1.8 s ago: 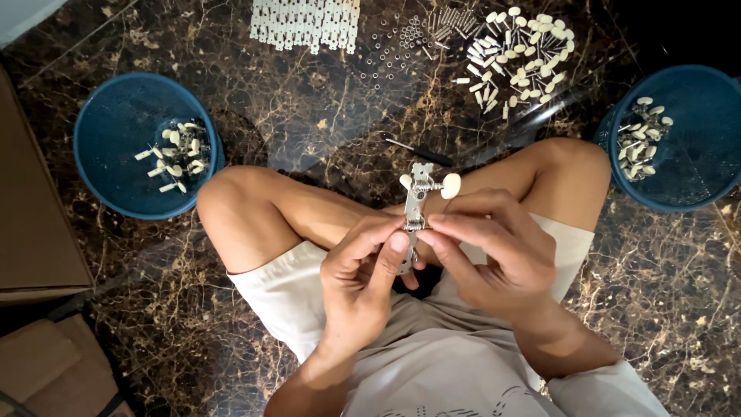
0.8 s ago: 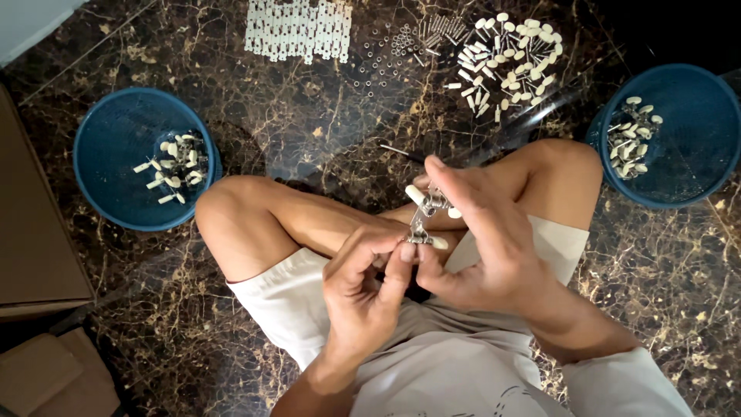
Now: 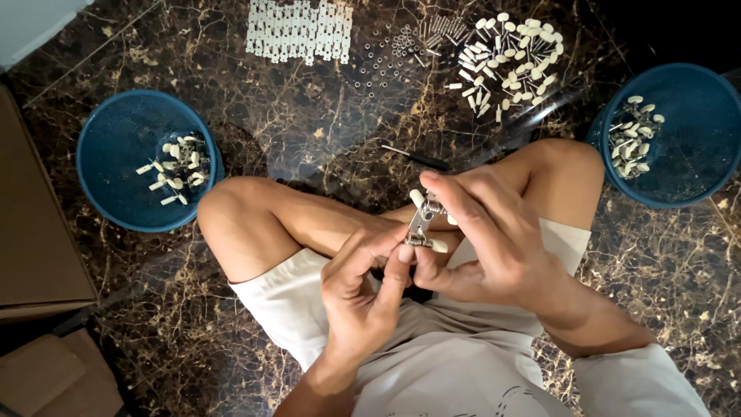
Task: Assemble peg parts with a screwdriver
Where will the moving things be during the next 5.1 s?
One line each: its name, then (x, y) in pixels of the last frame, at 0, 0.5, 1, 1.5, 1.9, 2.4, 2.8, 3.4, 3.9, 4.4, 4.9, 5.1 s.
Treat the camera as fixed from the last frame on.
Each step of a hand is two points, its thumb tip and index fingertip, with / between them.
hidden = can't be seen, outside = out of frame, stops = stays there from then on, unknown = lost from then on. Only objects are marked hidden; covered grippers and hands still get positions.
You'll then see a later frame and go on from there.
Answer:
metal tuner plate with cream knobs: (419, 227) (430, 228) (428, 231) (396, 218) (407, 229) (411, 231) (410, 230) (408, 227) (343, 215) (357, 204) (378, 208) (384, 211)
left hand: (406, 250)/(407, 229) (415, 255)/(417, 232) (411, 258)/(418, 235) (389, 249)/(386, 226) (399, 257)/(394, 238) (403, 254)/(401, 239) (403, 253)/(399, 239) (403, 250)/(399, 238) (347, 236)/(344, 227) (363, 234)/(358, 218) (375, 237)/(373, 220) (385, 239)/(378, 225)
right hand: (419, 246)/(426, 178) (432, 249)/(438, 177) (420, 256)/(430, 180) (443, 253)/(469, 222) (424, 254)/(433, 239) (441, 247)/(418, 247) (435, 251)/(439, 252) (431, 252)/(436, 246) (477, 110)/(475, 108) (461, 97)/(456, 90) (406, 205)/(398, 195) (407, 217)/(400, 209)

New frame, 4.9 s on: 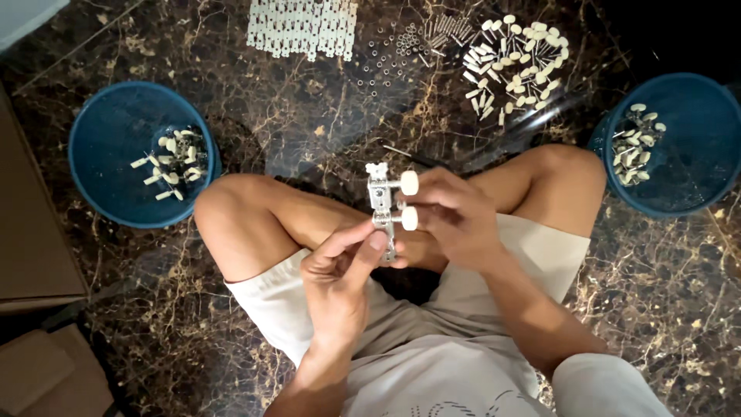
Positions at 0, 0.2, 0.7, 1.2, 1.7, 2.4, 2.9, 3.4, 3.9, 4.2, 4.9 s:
metal tuner plate with cream knobs: (382, 212) (388, 215) (393, 216) (403, 219) (395, 216) (377, 209) (370, 209) (368, 211) (367, 213) (366, 213) (397, 213)
left hand: (378, 242)/(377, 224) (388, 243)/(381, 229) (395, 244)/(385, 235) (406, 242)/(393, 217) (399, 236)/(387, 218) (385, 228)/(374, 207) (375, 229)/(365, 212) (373, 230)/(364, 209) (373, 232)/(363, 211) (373, 232)/(364, 213) (403, 234)/(390, 212)
right hand: (410, 209)/(402, 198) (412, 222)/(404, 213) (409, 219)/(403, 216) (417, 219)/(414, 200) (407, 212)/(421, 193) (401, 101)/(401, 93) (396, 93)/(397, 91) (422, 139)/(424, 121) (416, 131)/(418, 122) (423, 124)/(432, 112) (449, 212)/(462, 199)

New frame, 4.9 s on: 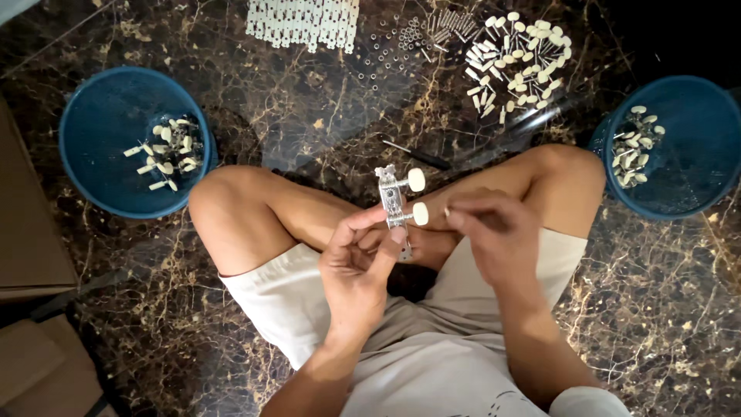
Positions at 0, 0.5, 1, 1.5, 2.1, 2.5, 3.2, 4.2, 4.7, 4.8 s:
metal tuner plate with cream knobs: (394, 213) (409, 223) (422, 227) (425, 226) (429, 227) (429, 226) (425, 227) stops
small metal gear: (447, 212) (431, 239) (429, 244) (424, 239) (430, 237) hidden hidden hidden (421, 242) (421, 242)
left hand: (400, 235)/(386, 212) (405, 249)/(399, 226) (416, 260)/(409, 229) (415, 256)/(411, 224) (410, 248)/(412, 221) (409, 250)/(411, 223) (412, 254)/(411, 227) stops
right hand: (447, 213)/(459, 200) (429, 249)/(437, 243) (427, 256)/(437, 254) (434, 252)/(432, 242) (442, 249)/(446, 239) (459, 242)/(433, 244) (446, 252)/(430, 246) (432, 255)/(430, 244) stops

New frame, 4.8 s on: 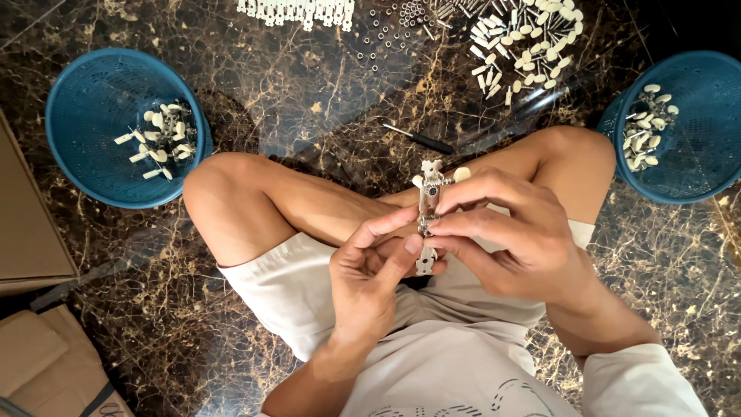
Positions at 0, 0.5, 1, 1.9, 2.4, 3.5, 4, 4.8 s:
small metal gear: (424, 229) (469, 246) (528, 267) (511, 269) (502, 269) (495, 256) (482, 257) (435, 234)
right hand: (431, 239)/(431, 227) (462, 251)/(480, 234) (537, 275)/(528, 259) (508, 286)/(517, 257) (497, 286)/(509, 257) (482, 272)/(498, 249) (467, 281)/(485, 245) (433, 246)/(437, 226)

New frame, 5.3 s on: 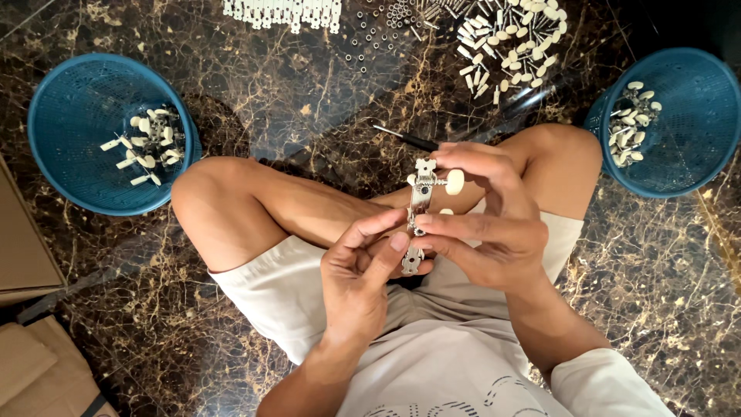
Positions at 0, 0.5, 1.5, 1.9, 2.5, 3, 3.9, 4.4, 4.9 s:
metal tuner plate with cream knobs: (418, 215) (417, 214) (424, 217) (424, 217) (432, 227) (430, 228) (431, 227) (429, 225) (395, 220)
left hand: (402, 240)/(399, 214) (399, 234)/(402, 215) (408, 240)/(406, 217) (407, 242)/(408, 220) (413, 255)/(412, 232) (413, 258)/(408, 233) (412, 257)/(408, 233) (412, 252)/(411, 229) (385, 245)/(381, 224)
right hand: (418, 239)/(422, 223) (426, 231)/(413, 224) (428, 239)/(432, 228) (427, 241)/(437, 234) (444, 254)/(442, 229) (435, 243)/(442, 220) (443, 249)/(440, 234) (436, 245)/(436, 234) (514, 107)/(515, 101)

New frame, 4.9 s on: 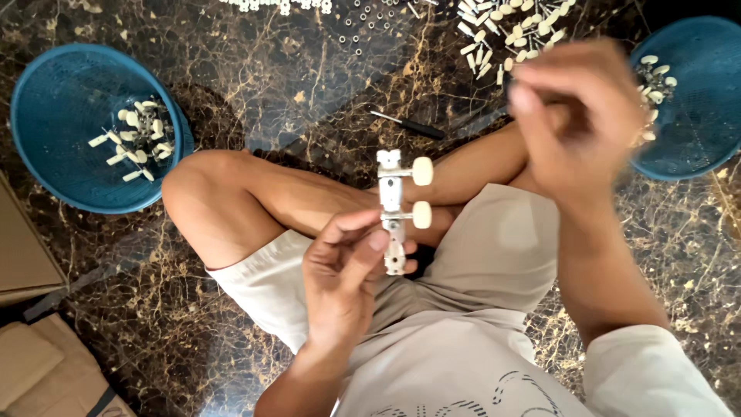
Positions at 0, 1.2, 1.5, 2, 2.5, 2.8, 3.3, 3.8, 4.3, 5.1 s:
metal tuner plate with cream knobs: (391, 212) (403, 211) (413, 206) (418, 215) (422, 214) (422, 213) (420, 212) (421, 214) (416, 213) (411, 205)
small black screwdriver: (409, 124) (409, 124) (409, 124) (409, 124) (409, 124) (409, 124) (409, 124) (409, 124) (409, 124) (496, 104)
small metal gear: hidden (402, 224) (412, 220) (418, 223) (425, 226) (424, 226) (421, 225) (419, 224) (416, 223) (411, 214)
white string post: hidden (391, 208) (401, 203) (406, 208) (412, 209) (411, 209) (409, 207) (411, 209) hidden hidden
left hand: (381, 239)/(377, 216) (389, 239)/(383, 216) (399, 234)/(391, 213) (406, 239)/(397, 220) (407, 238)/(403, 216) (407, 238)/(403, 217) (407, 237)/(401, 215) (406, 238)/(400, 216) (399, 235)/(398, 216) (394, 228)/(387, 211)
right hand: (516, 87)/(517, 81) (436, 110)/(447, 104) (457, 238)/(457, 230) (424, 244)/(418, 226) (428, 244)/(426, 230) (437, 240)/(431, 238) (431, 236)/(431, 233) (430, 238)/(419, 231) (443, 117)/(444, 104) (481, 107)/(485, 102)

